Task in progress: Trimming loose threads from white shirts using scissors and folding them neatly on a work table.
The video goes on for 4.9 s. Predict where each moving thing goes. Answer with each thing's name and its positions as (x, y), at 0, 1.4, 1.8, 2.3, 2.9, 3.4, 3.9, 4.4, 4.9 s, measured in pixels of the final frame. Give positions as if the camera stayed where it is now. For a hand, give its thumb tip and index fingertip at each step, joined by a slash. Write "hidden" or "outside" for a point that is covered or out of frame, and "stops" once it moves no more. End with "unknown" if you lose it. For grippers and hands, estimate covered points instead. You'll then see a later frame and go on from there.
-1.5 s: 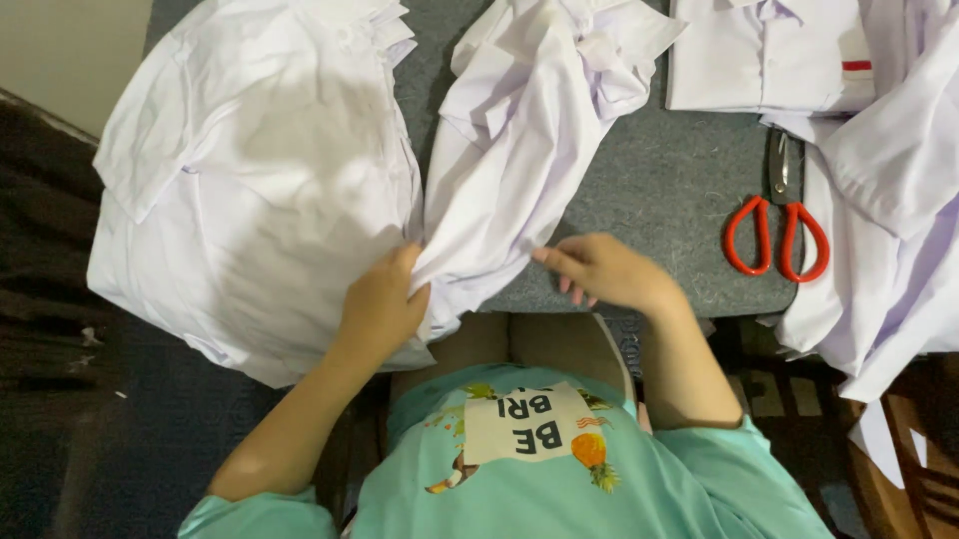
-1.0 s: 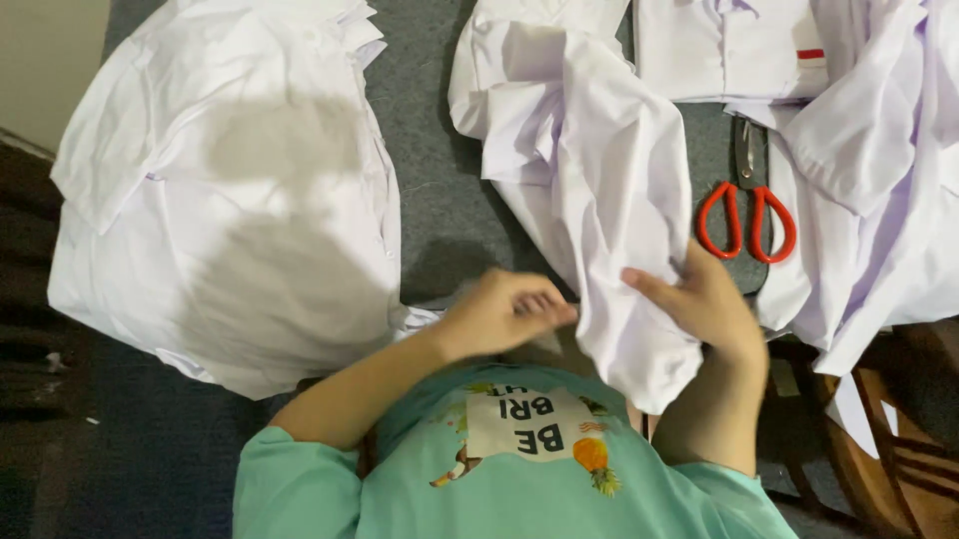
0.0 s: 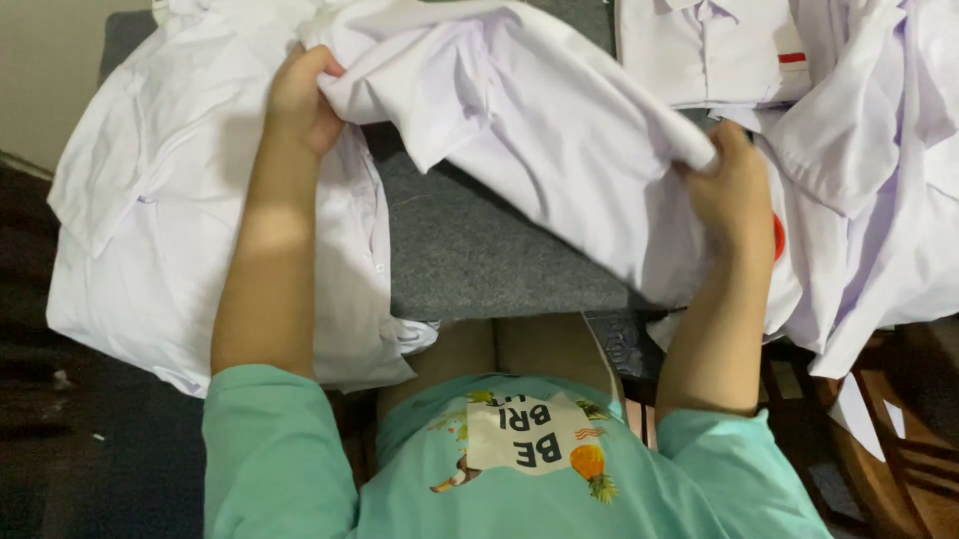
white button-up shirt: (539, 127) (521, 176) (511, 180) stops
left hand: (338, 73)/(332, 39) (296, 262)/(315, 247) (371, 264)/(385, 235) (466, 266)/(470, 228) (483, 278)/(466, 280) (473, 266)/(458, 273) (533, 307)/(546, 268) (528, 305)/(536, 288) (539, 268)/(541, 246)
right hand: (681, 166)/(702, 155) (746, 264)/(752, 246) (670, 236)/(676, 202) (508, 270)/(507, 258) (561, 244)/(556, 242) (563, 256)/(561, 253) (645, 289)/(651, 308) (548, 266)/(550, 260) (548, 264)/(550, 257)

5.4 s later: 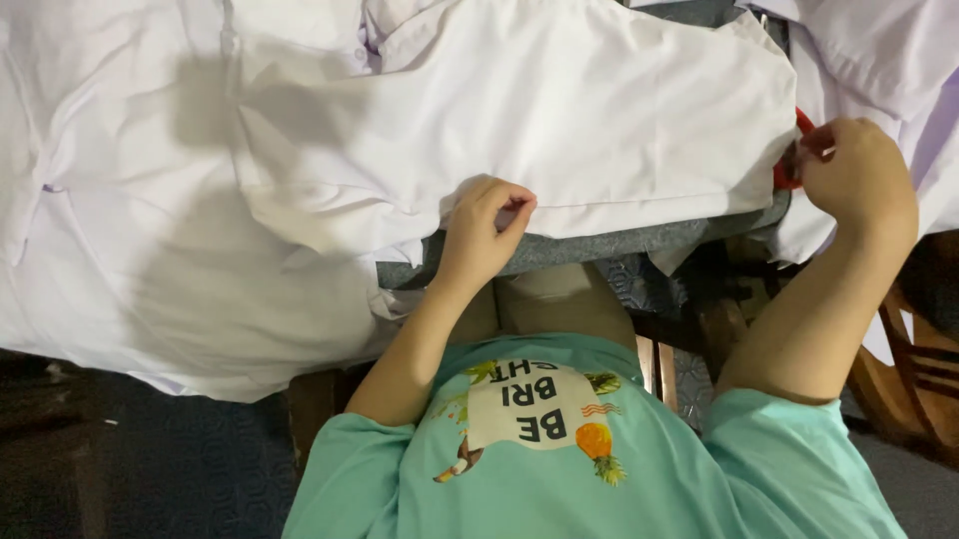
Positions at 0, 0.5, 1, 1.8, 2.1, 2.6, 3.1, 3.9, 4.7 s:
red-handled scissors: (794, 144) (790, 125) (819, 117) (645, 241) (630, 252) (634, 250) (637, 244) (791, 185) (772, 159)
left hand: (531, 203)/(533, 203) (521, 199)/(522, 199) (514, 196)/(516, 197) (517, 201)/(518, 201) (518, 205)/(521, 203) (523, 208)/(526, 203) (523, 207)/(526, 204) outside outside
right hand: (809, 152)/(809, 149) (772, 147)/(786, 136) (786, 118)/(800, 117) (628, 293)/(672, 230) (633, 281)/(666, 251) (639, 277)/(684, 265) (645, 271)/(693, 267) (765, 174)/(815, 215) (763, 167)/(802, 168)

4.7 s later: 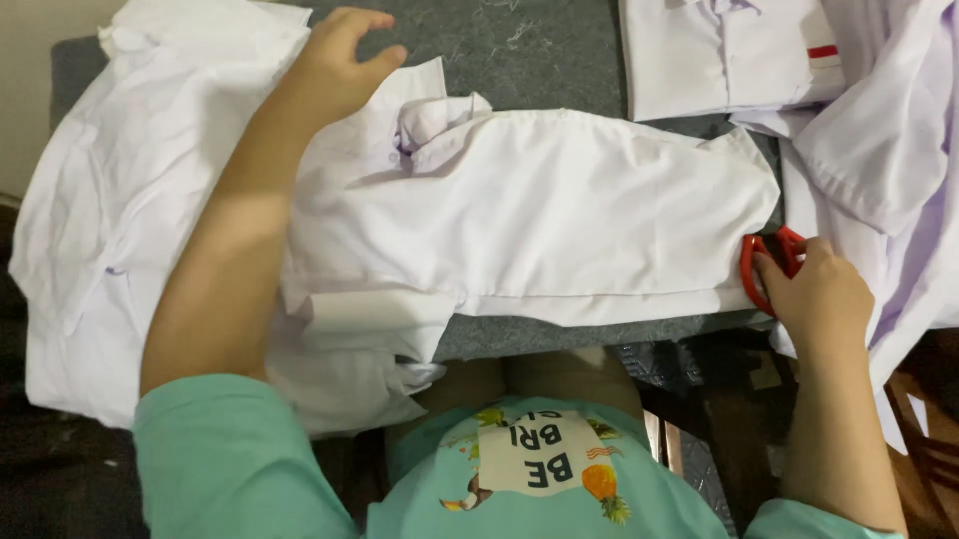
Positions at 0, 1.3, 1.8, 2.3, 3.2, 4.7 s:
red-handled scissors: (769, 246) (772, 256) (772, 256) (772, 256) (770, 251) (739, 273)
left hand: (396, 50)/(390, 23) (419, 371)/(411, 344) (498, 358)/(508, 317) (567, 356)/(578, 306) (387, 294)/(385, 260) (354, 85)/(310, 28)
right hand: (760, 251)/(798, 254) (528, 337)/(548, 341) (563, 326)/(560, 320) (575, 351)/(574, 341) (767, 260)/(802, 241) (684, 268)/(691, 238)

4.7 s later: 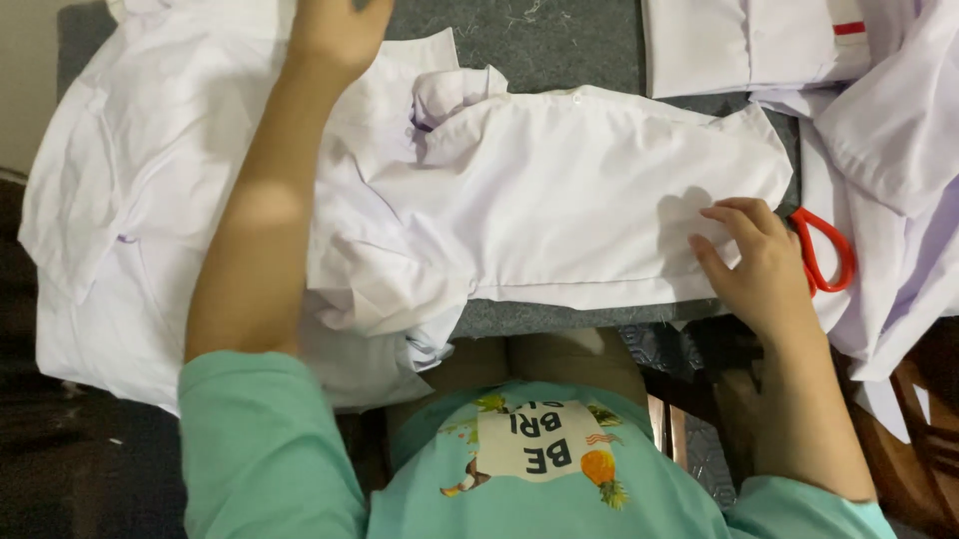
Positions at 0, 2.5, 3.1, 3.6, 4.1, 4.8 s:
white button-up shirt: (524, 195) (424, 188) (418, 183) (428, 190) (462, 217) (465, 224)
left hand: (367, 45)/outside (145, 248)/(152, 257) (149, 242)/(130, 262) (101, 261)/(103, 241) (233, 310)/(199, 294) (210, 303)/(226, 286)

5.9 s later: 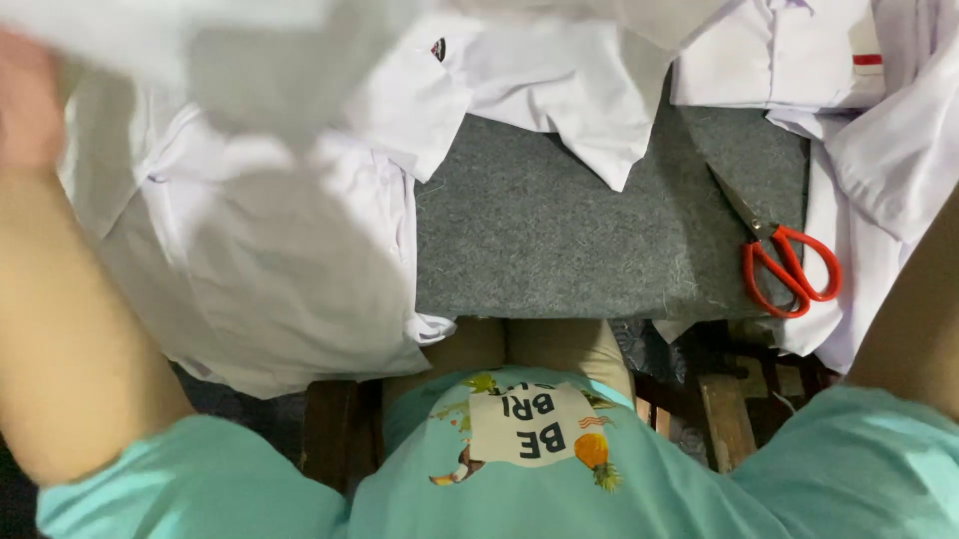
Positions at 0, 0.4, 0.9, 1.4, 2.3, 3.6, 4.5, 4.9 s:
white button-up shirt: (479, 37) (466, 152) (488, 192) (480, 194) (470, 196) (467, 184) (472, 193) (493, 190)
left hand: (34, 34)/(71, 35) (258, 275)/(250, 262) (309, 351)/(298, 318) (265, 281)/(259, 299) (211, 263)/(219, 279) (219, 163)/(173, 191) (214, 167)/(127, 175) (225, 167)/(200, 136)

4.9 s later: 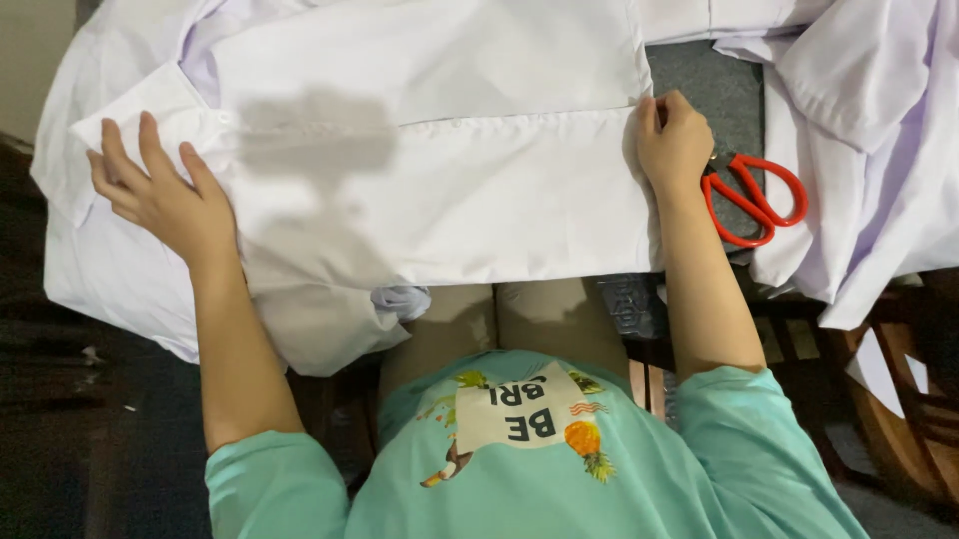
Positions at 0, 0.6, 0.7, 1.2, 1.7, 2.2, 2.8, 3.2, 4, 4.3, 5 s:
red-handled scissors: (725, 168) (725, 168) (725, 168) (724, 160) (749, 147) stops
left hand: (174, 145)/(148, 118) (167, 157)/(73, 158) (205, 141)/(101, 165) (592, 276)/(630, 230) (615, 274)/(637, 230) (613, 285)/(638, 229) (612, 289)/(631, 236) (479, 219)/(453, 166) (353, 121)/(336, 91) (343, 150)/(334, 120) outside
right hand: (648, 98)/(653, 117) (716, 78)/(708, 64) (710, 83)/(708, 70) (713, 157)/(735, 143) (684, 148)/(672, 148) (648, 203)/(674, 196) (693, 132)/(695, 131) (636, 132)/(633, 105) (469, 73)/(471, 86) (636, 11)/(628, 30) (618, 25)/(640, 42)

